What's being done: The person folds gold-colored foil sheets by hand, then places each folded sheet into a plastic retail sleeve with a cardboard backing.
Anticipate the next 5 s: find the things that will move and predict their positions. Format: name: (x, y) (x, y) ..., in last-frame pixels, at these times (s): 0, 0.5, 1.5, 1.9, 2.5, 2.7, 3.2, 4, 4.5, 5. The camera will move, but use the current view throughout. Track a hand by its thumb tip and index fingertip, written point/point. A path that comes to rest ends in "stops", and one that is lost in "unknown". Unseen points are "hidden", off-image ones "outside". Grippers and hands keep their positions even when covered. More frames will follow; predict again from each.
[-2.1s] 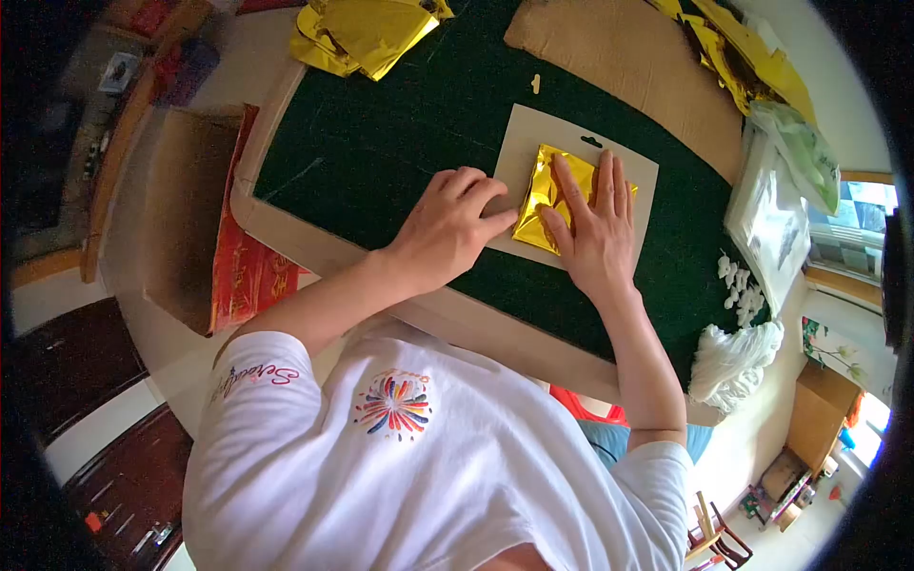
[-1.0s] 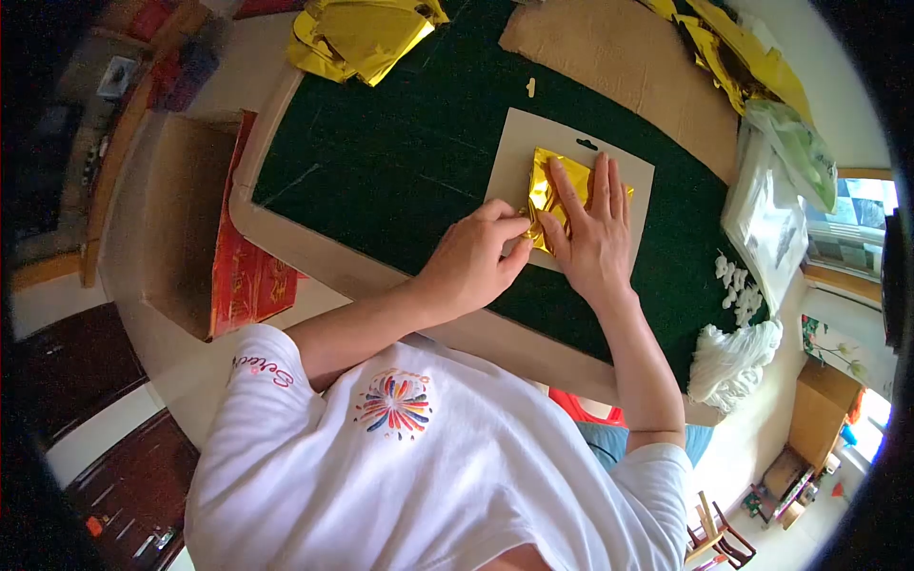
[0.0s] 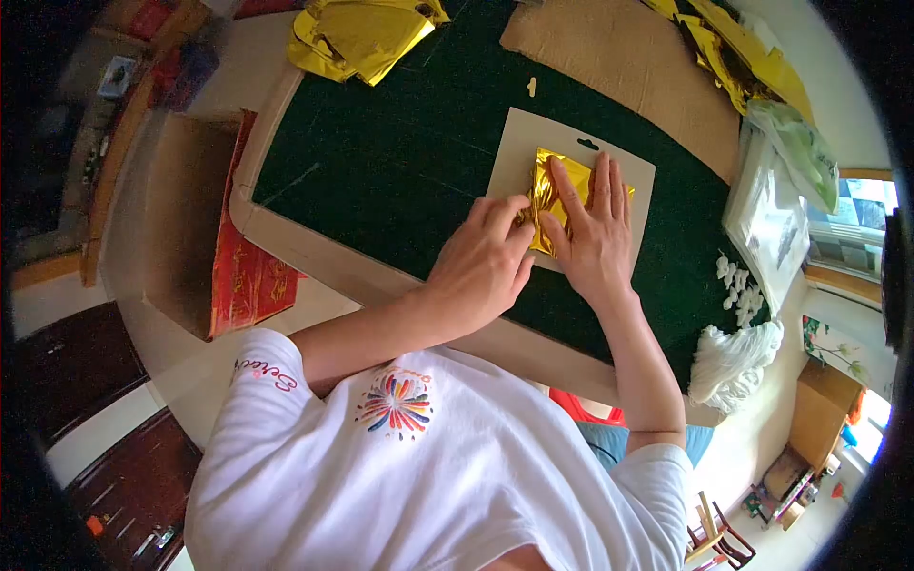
left hand: (522, 260)/(528, 226) (504, 225)/(509, 221) (512, 227)/(513, 223) (524, 224)/(518, 217) (509, 226)/(519, 201) (506, 242)/(515, 212) (523, 230)/(514, 192) (535, 201)/(513, 174) (539, 201)/(532, 161) (527, 190)/(522, 142)

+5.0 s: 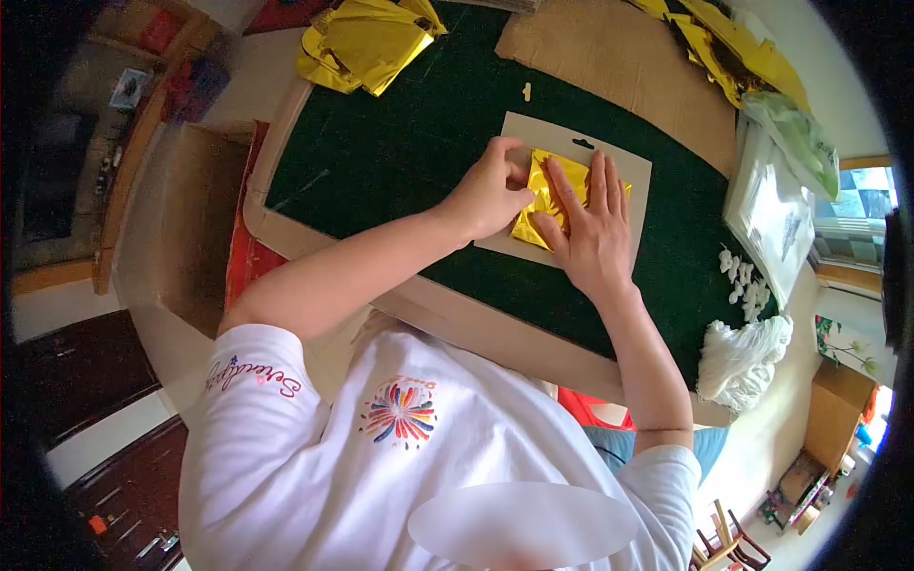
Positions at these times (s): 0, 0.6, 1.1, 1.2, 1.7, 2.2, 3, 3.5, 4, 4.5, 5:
left hand: (526, 190)/(519, 144) (526, 184)/(515, 117) (504, 181)/(510, 154) (503, 191)/(505, 166) (505, 203)/(505, 171) (525, 195)/(518, 161) (525, 207)/(509, 139) (502, 231)/(482, 163) (518, 213)/(504, 159) (536, 169)/(517, 113) (527, 158)/(545, 113)

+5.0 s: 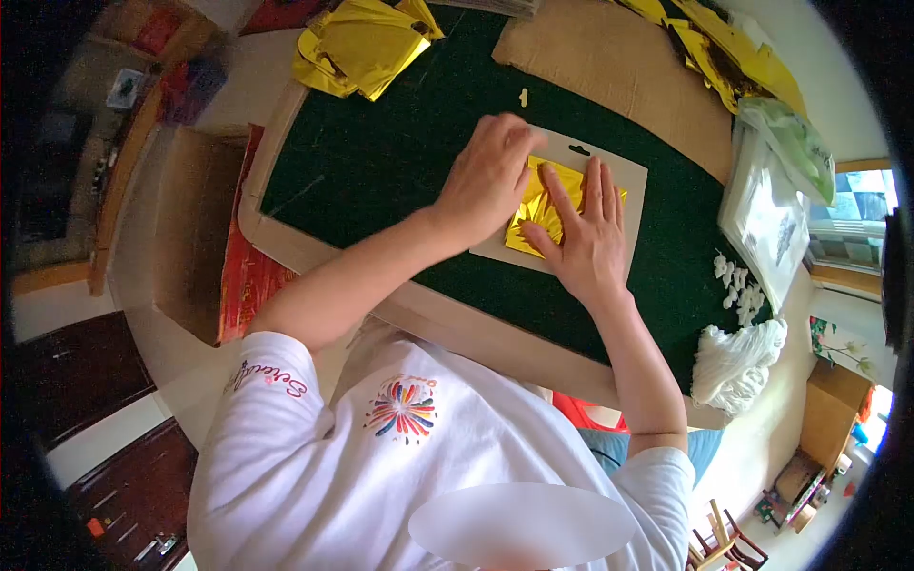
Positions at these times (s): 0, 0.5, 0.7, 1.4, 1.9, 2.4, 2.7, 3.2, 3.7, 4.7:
left hand: (524, 165)/(543, 120) (503, 212)/(496, 183) (501, 216)/(497, 181) (527, 213)/(522, 145) (516, 224)/(498, 151) (504, 248)/(496, 185) (510, 230)/(504, 175) (499, 245)/(495, 202) (526, 220)/(543, 190) (525, 202)/(534, 164)

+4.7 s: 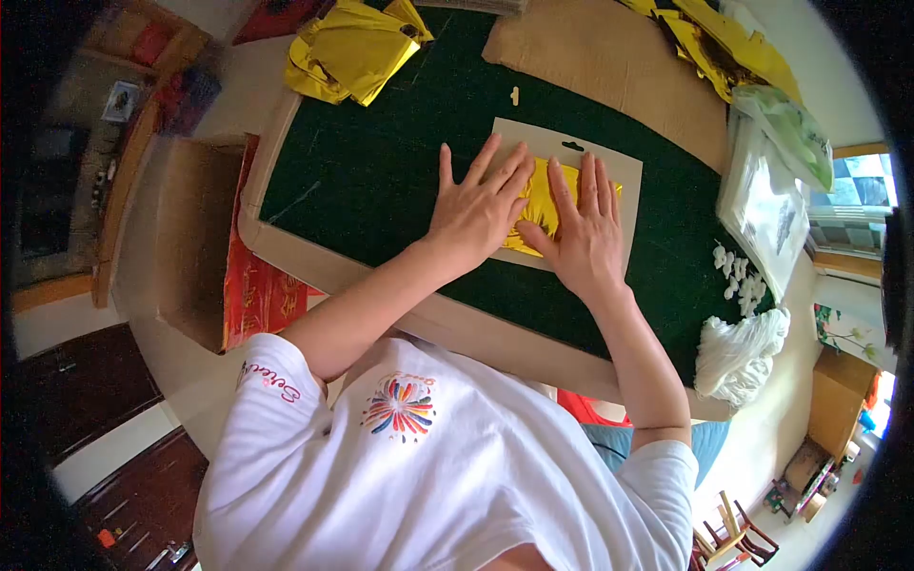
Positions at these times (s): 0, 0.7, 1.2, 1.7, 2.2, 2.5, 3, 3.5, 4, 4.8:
clear plastic sleeve: (765, 204) (765, 204) (765, 204) (765, 204) (765, 204) (765, 204) (765, 204) (765, 204) (770, 209) (763, 176)
left hand: (520, 201)/(527, 162) (495, 249)/(505, 225) (503, 253)/(512, 242) (483, 264)/(502, 251) (514, 208)/(526, 168) (532, 196)/(541, 153) (556, 221)/(561, 161) (560, 239)/(560, 162) unknown

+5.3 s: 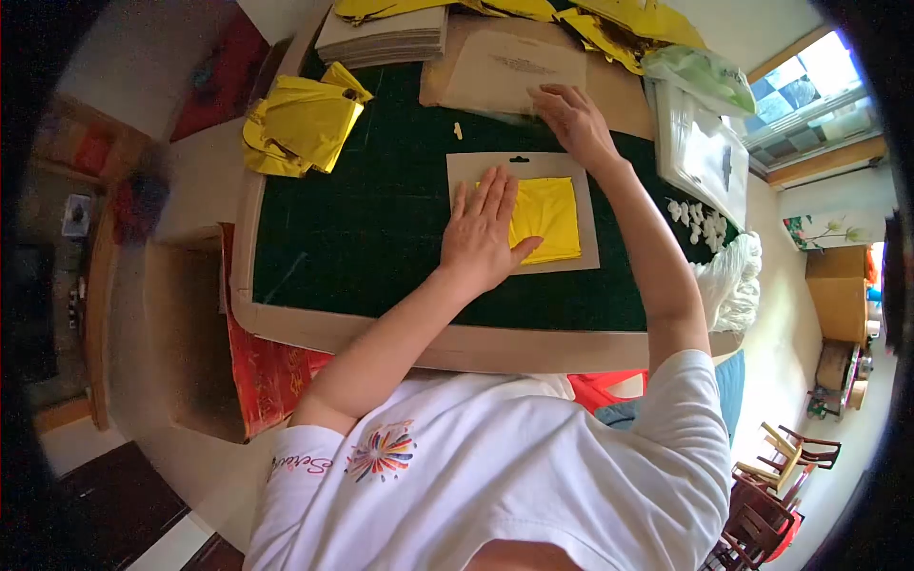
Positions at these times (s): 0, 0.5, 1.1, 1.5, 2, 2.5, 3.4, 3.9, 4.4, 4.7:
folded gold foil sheet: (526, 221) (526, 221) (528, 221) (528, 221) (529, 221) (530, 220) (533, 218) (534, 262) stops
cardboard backing card: (523, 211) (523, 211) (523, 211) (523, 211) (523, 211) (523, 210) (525, 207) (522, 254) stops
clear plastic sleeve: (514, 79) (517, 83) (517, 83) (517, 83) (517, 83) (517, 83) (517, 83) (516, 114) (509, 111) (491, 106)
left hand: (536, 238)/(510, 177) (536, 235)/(511, 174) (502, 286)/(505, 250) (496, 272)/(502, 253) (462, 272)/(473, 246) (486, 274)/(502, 255) (467, 105)/(487, 85) (501, 159)/(520, 141) (487, 153)/(523, 146) (498, 161)/(526, 150)
right hand: (548, 109)/(535, 93) (530, 231)/(527, 190) (522, 239)/(508, 204) (516, 240)/(500, 208) (506, 275)/(495, 213) unknown

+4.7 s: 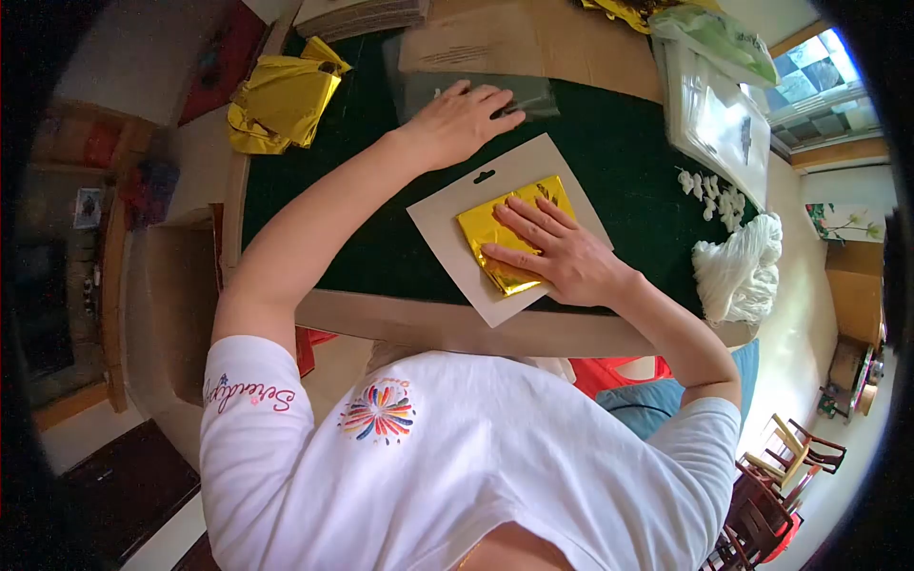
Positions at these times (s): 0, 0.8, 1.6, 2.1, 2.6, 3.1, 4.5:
clear plastic sleeve: (470, 66) (474, 96) (454, 91) (456, 87) (452, 92) (463, 100) (468, 104)
left hand: (482, 125)/(515, 112) (492, 142)/(519, 116) (473, 148)/(506, 131) (479, 141)/(519, 123) (485, 142)/(525, 131) (498, 152)/(538, 128) (477, 139)/(490, 121)

